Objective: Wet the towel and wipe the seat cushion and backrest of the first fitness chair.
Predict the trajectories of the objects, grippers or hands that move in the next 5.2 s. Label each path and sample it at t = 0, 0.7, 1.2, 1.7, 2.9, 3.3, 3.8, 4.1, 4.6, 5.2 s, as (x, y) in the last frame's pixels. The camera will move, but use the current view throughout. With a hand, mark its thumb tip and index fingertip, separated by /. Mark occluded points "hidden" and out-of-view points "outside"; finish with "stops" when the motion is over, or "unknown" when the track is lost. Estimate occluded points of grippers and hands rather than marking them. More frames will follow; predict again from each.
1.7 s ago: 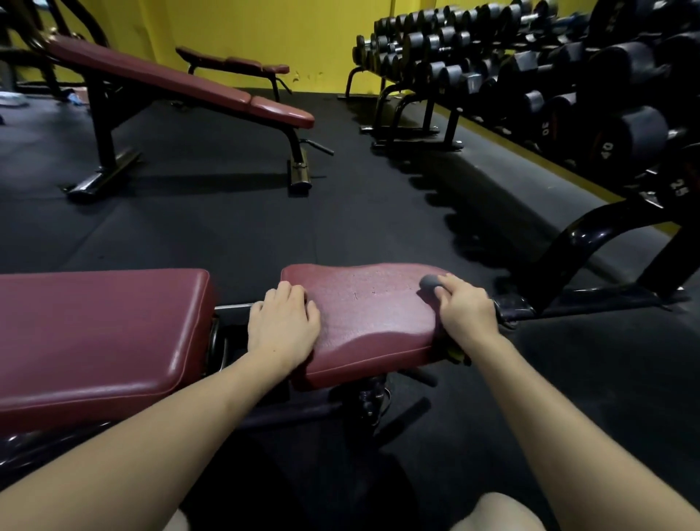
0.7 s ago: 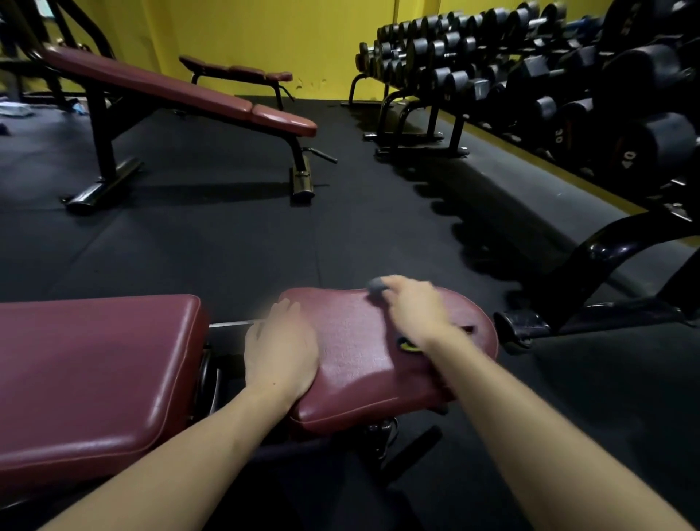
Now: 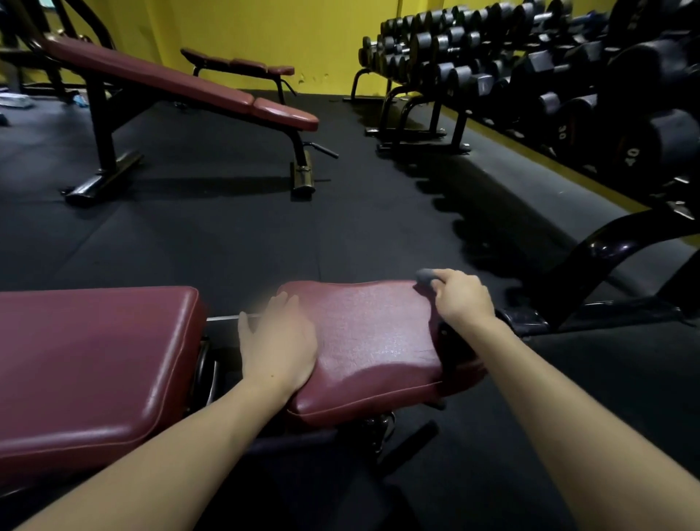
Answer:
dark gray towel: (428, 279) (336, 284) (305, 281) (266, 296) (343, 371) (445, 321) (407, 278) (379, 312) (318, 205) hidden
left hand: (298, 316)/(291, 294) (291, 320)/(282, 294) (289, 323)/(281, 297) (219, 360)/(229, 333) (246, 368)/(260, 346) (313, 322)/(317, 311) (314, 329)/(317, 322) (311, 337)/(315, 329) (137, 197)/(169, 203) unknown
right hand: (436, 282)/(422, 273) (346, 288)/(335, 277) (312, 280)/(302, 271) (270, 293)/(263, 284) (359, 385)/(347, 363) (455, 326)/(445, 314) (415, 276)/(407, 274) (378, 320)/(360, 319) (335, 200)/(306, 195) unknown

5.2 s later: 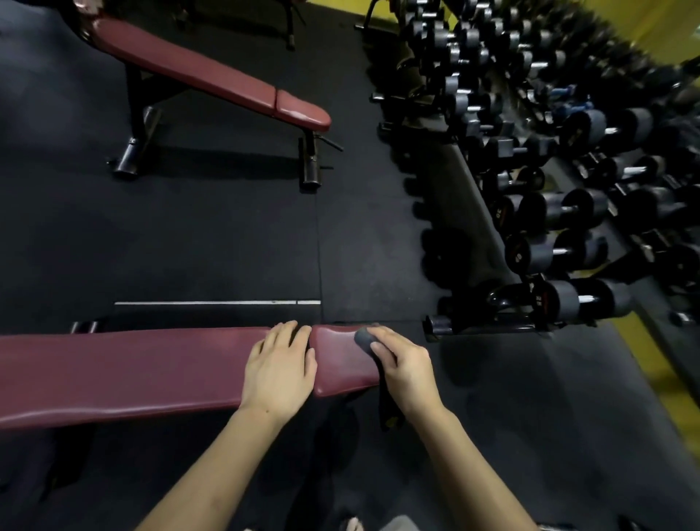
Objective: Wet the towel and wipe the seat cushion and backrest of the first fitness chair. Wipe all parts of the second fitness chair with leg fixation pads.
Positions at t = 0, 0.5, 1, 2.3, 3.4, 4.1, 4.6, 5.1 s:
dark gray towel: (369, 344) (491, 263) (505, 180) outside outside outside outside outside
left hand: (307, 347)/(304, 325) (420, 281)/(408, 268) (458, 207)/(443, 196) outside outside outside outside outside
right hand: (377, 344)/(370, 331) (498, 268)/(491, 257) (511, 186)/(506, 178) outside outside outside outside outside

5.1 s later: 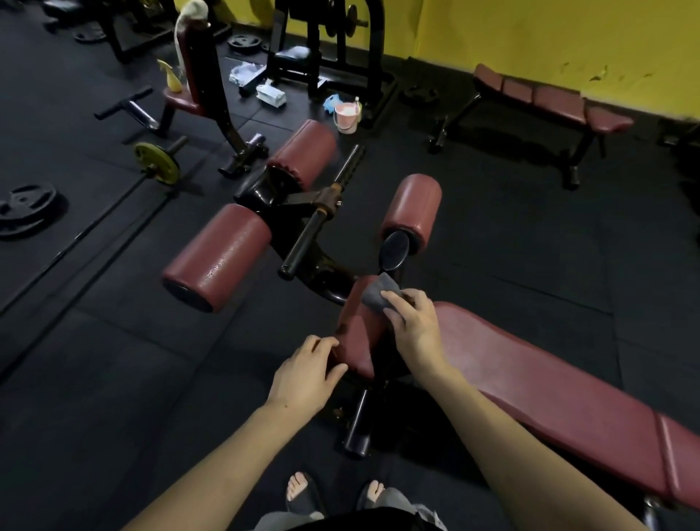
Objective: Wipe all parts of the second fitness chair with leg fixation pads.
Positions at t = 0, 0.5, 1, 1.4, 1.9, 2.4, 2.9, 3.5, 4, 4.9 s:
dark gray towel: (381, 292) (370, 277) (359, 331) (359, 323) (373, 290) (382, 278) (381, 277) (374, 278) (384, 270) (386, 280)
left hand: (345, 359)/(335, 336) (343, 362)/(327, 346) (333, 371)/(328, 351) (326, 371)/(326, 351) (336, 368)/(331, 348) (338, 364)/(331, 344) (330, 357)/(325, 343) (324, 350)/(321, 338) (330, 354)/(326, 338) (338, 354)/(327, 336)
right hand: (389, 311)/(386, 295) (377, 290)/(376, 276) (367, 347)/(364, 330) (367, 338)/(365, 323) (384, 299)/(380, 290) (391, 290)/(389, 279) (392, 286)/(389, 275) (384, 290)/(380, 278) (393, 280)/(389, 271) (390, 293)/(388, 279)

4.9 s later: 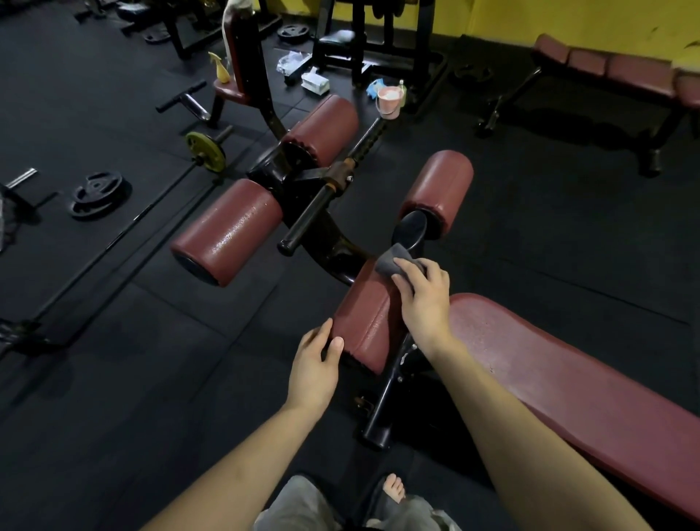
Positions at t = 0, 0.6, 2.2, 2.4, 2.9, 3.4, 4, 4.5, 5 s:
dark gray towel: (395, 261) (409, 259) (376, 303) (397, 261) (392, 265) (399, 265) (383, 284) (398, 258) (394, 254)
right hand: (398, 276)/(397, 261) (407, 276)/(409, 260) (366, 320)/(377, 308) (392, 275)/(398, 269) (392, 279)/(396, 266) (403, 278)/(404, 262) (383, 293)/(387, 281) (401, 273)/(401, 258) (401, 265)/(400, 252)

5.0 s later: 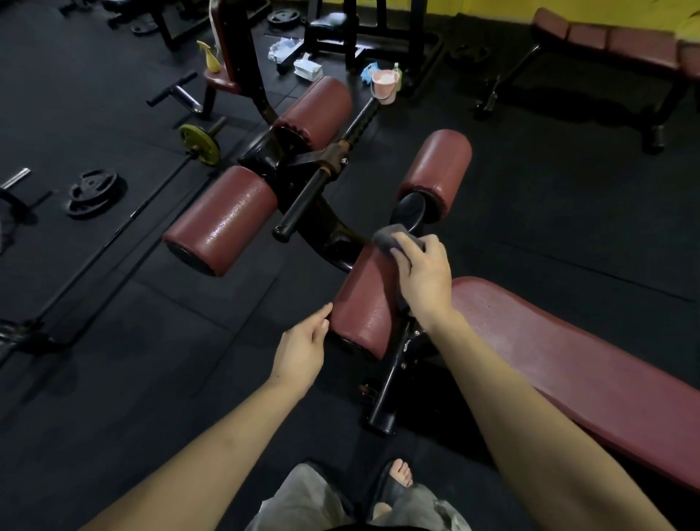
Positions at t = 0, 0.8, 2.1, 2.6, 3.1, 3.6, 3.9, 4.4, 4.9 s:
dark gray towel: (392, 238) (361, 322) (402, 251) (370, 304) (243, 223) (214, 155) (184, 201) (195, 187) (208, 175)
left hand: (323, 319)/(329, 301) (317, 353)/(333, 310) (311, 352)/(331, 305) (313, 342)/(328, 306) (185, 270)/(187, 237) (163, 235)/(167, 212) (166, 238)/(167, 220) (163, 241)/(166, 224) (165, 244)/(168, 223)
right hand: (399, 249)/(399, 235) (352, 340)/(363, 330) (397, 261)/(402, 250) (374, 319)/(371, 300) (250, 234)/(249, 207) (218, 164)/(222, 150) (182, 209)/(190, 199) (194, 191)/(201, 180) (207, 178)/(214, 168)

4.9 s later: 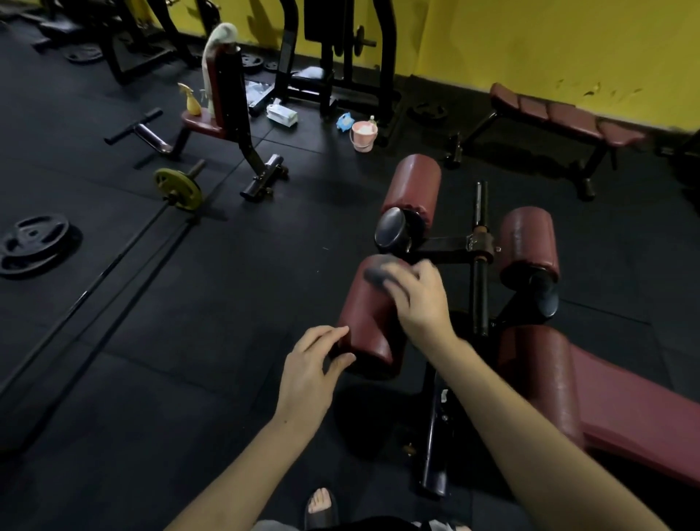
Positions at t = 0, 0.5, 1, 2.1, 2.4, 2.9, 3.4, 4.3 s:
dark gray towel: (383, 273) (380, 256) (387, 252) (382, 297) (378, 287) (389, 257) (386, 281) (388, 285)
left hand: (351, 356)/(348, 330) (339, 352)/(338, 330) (339, 353)/(338, 330) (343, 355)/(343, 329) (345, 359)/(342, 331) (338, 355)/(337, 332) (335, 354)/(338, 334) (347, 361)/(341, 330)
right hand: (388, 277)/(386, 264) (388, 259)/(386, 249) (393, 253)/(392, 243) (387, 304)/(384, 289) (384, 293)/(384, 279) (398, 264)/(397, 251) (393, 288)/(390, 275) (394, 294)/(392, 279)

